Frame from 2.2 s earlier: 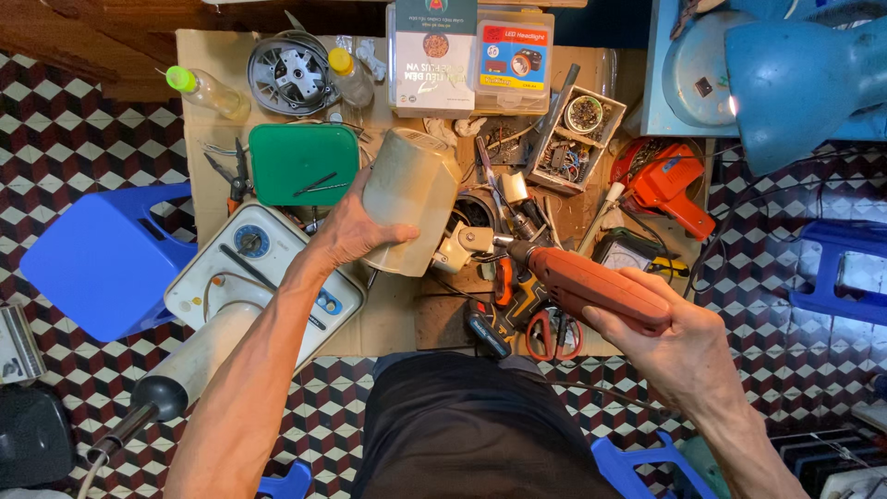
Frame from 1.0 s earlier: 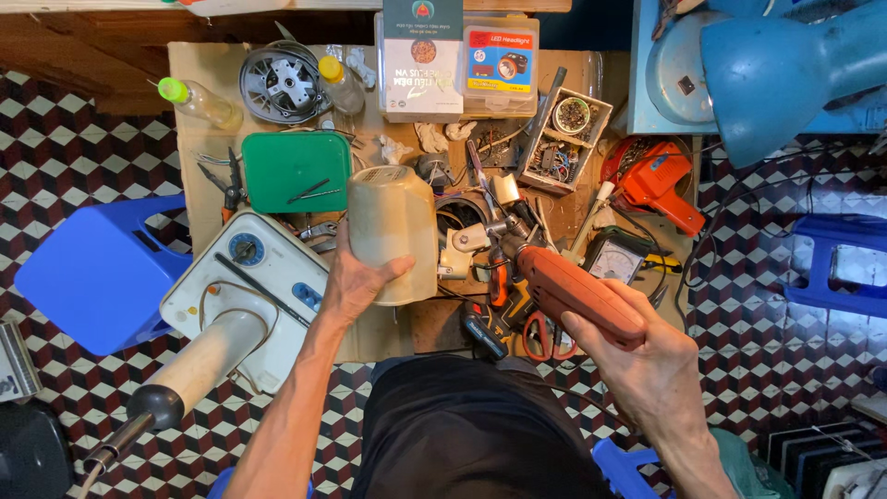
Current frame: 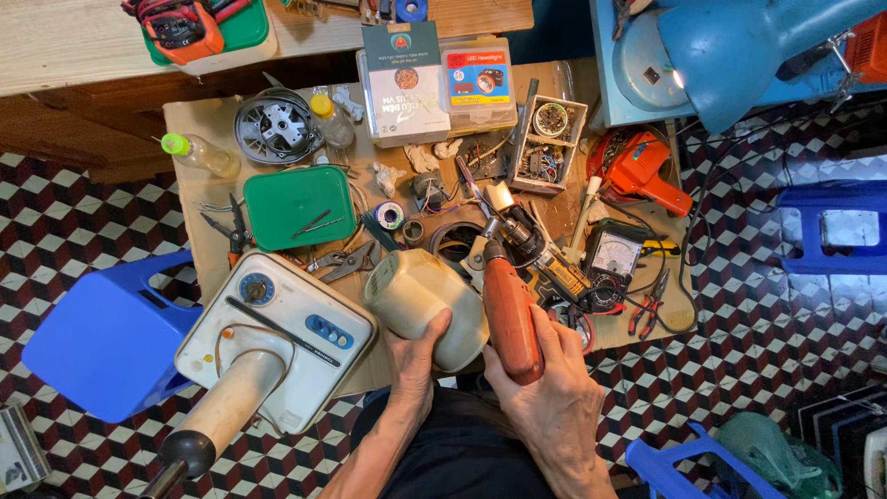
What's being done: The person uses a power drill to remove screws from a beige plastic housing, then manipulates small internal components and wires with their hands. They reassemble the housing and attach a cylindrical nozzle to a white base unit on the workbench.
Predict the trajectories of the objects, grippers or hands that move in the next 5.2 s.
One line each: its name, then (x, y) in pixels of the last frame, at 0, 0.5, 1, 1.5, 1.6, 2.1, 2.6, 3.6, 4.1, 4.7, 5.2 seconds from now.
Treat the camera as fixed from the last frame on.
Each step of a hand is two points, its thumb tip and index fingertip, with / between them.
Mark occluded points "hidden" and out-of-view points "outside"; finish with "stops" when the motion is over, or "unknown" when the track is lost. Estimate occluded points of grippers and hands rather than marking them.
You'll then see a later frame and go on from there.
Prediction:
red-orange corded power drill: (511, 317) (511, 322) (514, 314) (522, 319) (524, 319) (548, 318) (534, 315) (526, 317) (539, 312) (528, 315) (537, 310)
beige plastic fan motor housing: (427, 306) (429, 314) (443, 313) (447, 317) (447, 318) (456, 325) stops
left hand: (445, 315)/(414, 291) (447, 323)/(429, 302) (450, 322)/(441, 307) (459, 329)/(450, 313) (464, 331)/(447, 314) (479, 342)/(460, 316) (487, 347)/(458, 318) (487, 345)/(450, 316) stops
right hand: (486, 355)/(538, 302) (494, 349)/(535, 308) (485, 357)/(533, 307) (511, 347)/(537, 309) (514, 348)/(535, 312) (556, 339)/(553, 316) (519, 347)/(559, 305) (519, 353)/(546, 293) (525, 349)/(562, 292) (516, 357)/(552, 295) (521, 346)/(561, 287)

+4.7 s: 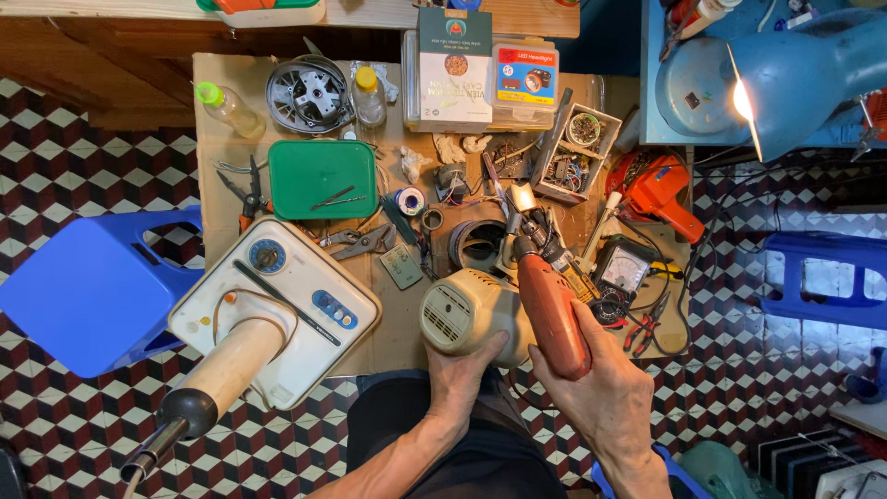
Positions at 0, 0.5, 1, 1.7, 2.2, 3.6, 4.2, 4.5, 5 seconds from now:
right hand: (534, 355)/(579, 298) (544, 344)/(590, 291) (543, 344)/(585, 293) (537, 345)/(583, 294) (543, 341)/(588, 296) (536, 343)/(582, 294) (543, 337)/(585, 292) stops

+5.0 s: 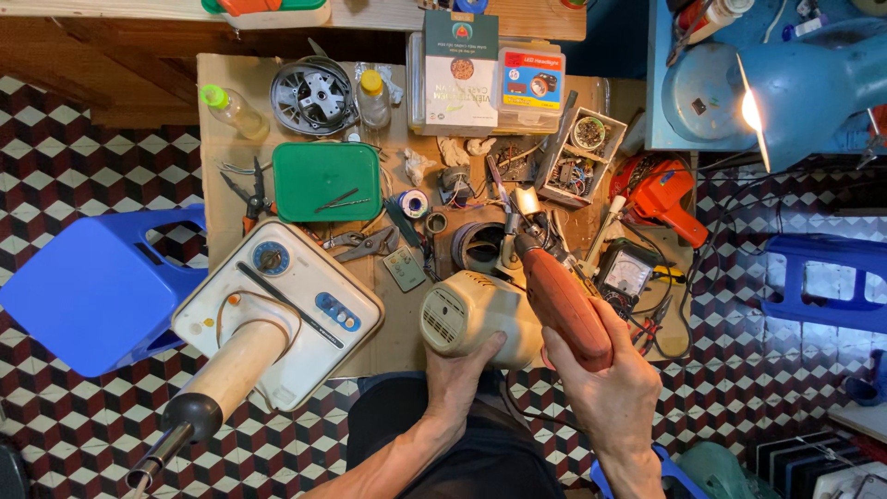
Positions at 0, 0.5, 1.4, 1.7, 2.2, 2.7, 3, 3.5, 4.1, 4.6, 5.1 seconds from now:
red-orange corded power drill: (565, 308) (584, 319) (659, 282) (649, 235) (638, 218) (626, 212) stops
beige plastic fan motor housing: (478, 319) (480, 315) (489, 323) (497, 332) (500, 326) (498, 323) (496, 324) (488, 310) (483, 301) stops
left hand: (502, 339)/(475, 311) (493, 329)/(474, 302) (478, 335)/(450, 313) (481, 336)/(460, 315) (483, 326)/(458, 312) (483, 317)/(454, 304) (483, 316)/(453, 297) (481, 309)/(439, 277) (486, 296)/(427, 265) (496, 297)/(435, 269) (506, 303)/(437, 269)
right hand: (549, 335)/(594, 296) (576, 353)/(617, 322) (719, 291)/(676, 278) (712, 238)/(668, 230) (697, 215)/(652, 213) (678, 214)/(650, 210) (682, 227)/(680, 244) (583, 221)/(570, 235) (594, 261)/(580, 263) (578, 264)/(568, 271) (575, 252)/(574, 257)

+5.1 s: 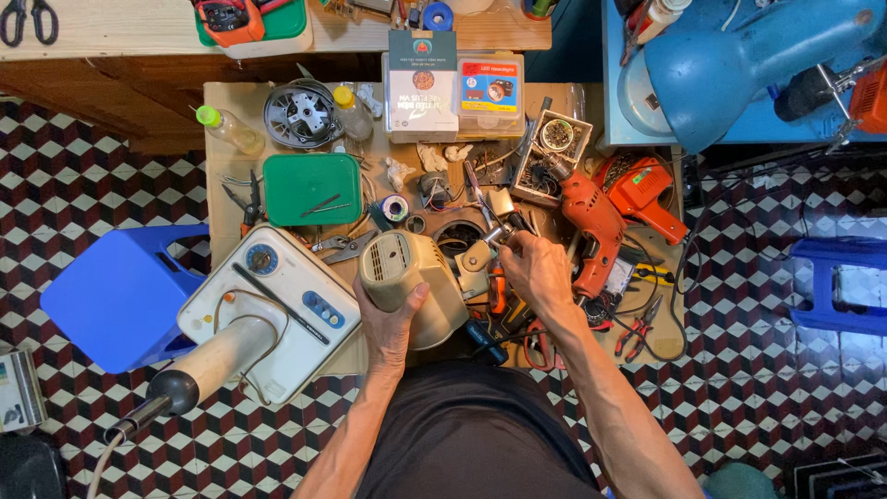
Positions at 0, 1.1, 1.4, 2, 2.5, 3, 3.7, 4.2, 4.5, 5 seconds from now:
beige plastic fan motor housing: (413, 288) (409, 292) (409, 292) (392, 303) (385, 294) stops
left hand: (423, 292)/(374, 264) (419, 290)/(368, 267) (415, 289)/(370, 266) (365, 292)/(383, 278) (369, 264)/(350, 264) (444, 321)/(433, 296) (448, 305)/(448, 298) (448, 306)/(447, 301) (456, 307)/(456, 301) (446, 313)/(453, 306)
right hand: (507, 250)/(510, 256) (486, 247)/(490, 248) (487, 249)/(489, 255) (501, 266)/(490, 254) (477, 301)/(468, 304) (483, 304)/(473, 307) (488, 304)/(485, 307) (483, 304)/(476, 307) (492, 305)/(485, 306) (494, 303)/(484, 308)

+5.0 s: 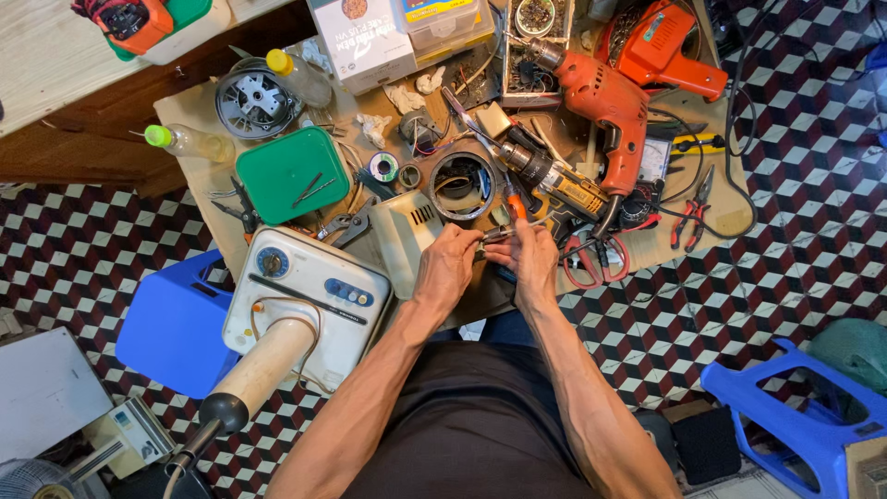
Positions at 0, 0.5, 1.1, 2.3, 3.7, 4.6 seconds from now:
left hand: (474, 246)/(479, 235) (476, 247)/(469, 239) (478, 247)/(479, 237) (473, 248)/(469, 249) (444, 259)/(443, 246) (469, 252)/(465, 244)
right hand: (524, 219)/(515, 228) (514, 225)/(506, 233) (509, 228)/(502, 231) (495, 237)/(495, 231) (509, 227)/(502, 228) (506, 231)/(503, 232)

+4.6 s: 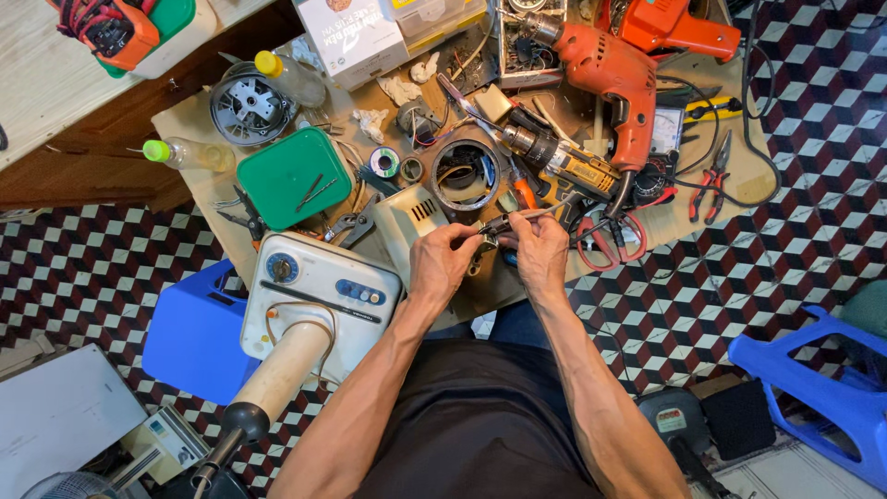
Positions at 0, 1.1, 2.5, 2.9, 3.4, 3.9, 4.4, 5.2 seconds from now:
left hand: (478, 238)/(473, 230) (477, 230)/(472, 225) (476, 233)/(475, 228) (456, 232)/(456, 216) (469, 238)/(466, 231) (437, 256)/(440, 248) (436, 256)/(436, 247) (465, 254)/(463, 234)
right hand: (515, 213)/(512, 215) (509, 218)/(510, 218) (514, 214)/(511, 215) (513, 213)/(509, 211) (504, 222)/(501, 220) (478, 241)/(472, 234) (474, 238)/(467, 230) (533, 219)/(525, 214)

